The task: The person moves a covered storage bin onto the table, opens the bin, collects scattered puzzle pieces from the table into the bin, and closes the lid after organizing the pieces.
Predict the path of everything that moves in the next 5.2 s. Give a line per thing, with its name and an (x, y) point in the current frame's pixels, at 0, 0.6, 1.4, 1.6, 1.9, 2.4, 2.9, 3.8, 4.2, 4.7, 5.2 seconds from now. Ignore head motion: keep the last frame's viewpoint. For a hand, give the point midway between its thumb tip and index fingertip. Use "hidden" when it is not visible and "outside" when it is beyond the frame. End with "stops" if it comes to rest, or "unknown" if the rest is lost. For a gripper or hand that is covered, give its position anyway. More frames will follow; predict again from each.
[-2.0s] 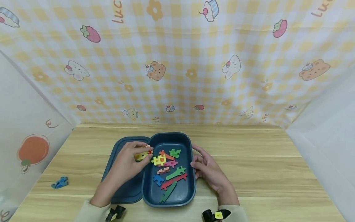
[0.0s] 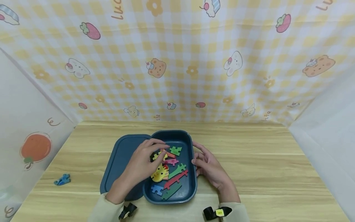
blue puzzle piece: (63, 180) (63, 180) (63, 180) (63, 180) (63, 180) (63, 180) (63, 179) (65, 181) (66, 176) (68, 172) (74, 165)
left hand: (166, 152) (159, 152) (135, 152) (123, 153) (103, 159) (72, 169) (68, 175) (68, 179) (69, 176) (71, 173) (79, 164)

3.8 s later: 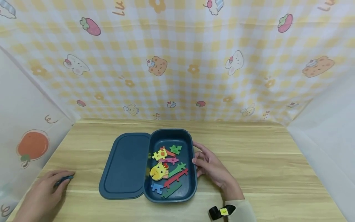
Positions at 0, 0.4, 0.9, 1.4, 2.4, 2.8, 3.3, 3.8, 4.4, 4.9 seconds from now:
blue puzzle piece: (64, 179) (65, 175) (67, 171) (73, 163) (108, 155) hidden hidden hidden hidden hidden
left hand: (66, 177) (67, 175) (69, 171) (77, 163) (112, 155) (120, 154) (128, 150) (137, 148) (150, 147) (158, 152)

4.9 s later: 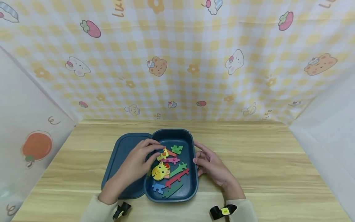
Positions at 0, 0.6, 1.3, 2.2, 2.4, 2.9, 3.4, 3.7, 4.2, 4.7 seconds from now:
left hand: (159, 152) (167, 159) (165, 155) (112, 151) (110, 155) (109, 155) (109, 155) (107, 156) (104, 152) (105, 152)

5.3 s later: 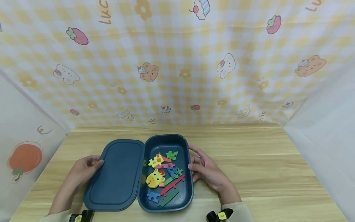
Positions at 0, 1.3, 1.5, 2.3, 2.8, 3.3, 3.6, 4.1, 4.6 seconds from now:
dark blue bin lid: (115, 175) (139, 167) (145, 168) (161, 171) (165, 171) stops
left hand: (98, 159) (117, 151) (123, 152) (139, 156) (143, 157) (144, 153) (154, 161) (157, 162) (152, 152)
right hand: (186, 156) (186, 156) (186, 156) (185, 154) (185, 155) (185, 154) (181, 156) (170, 167) (174, 150)

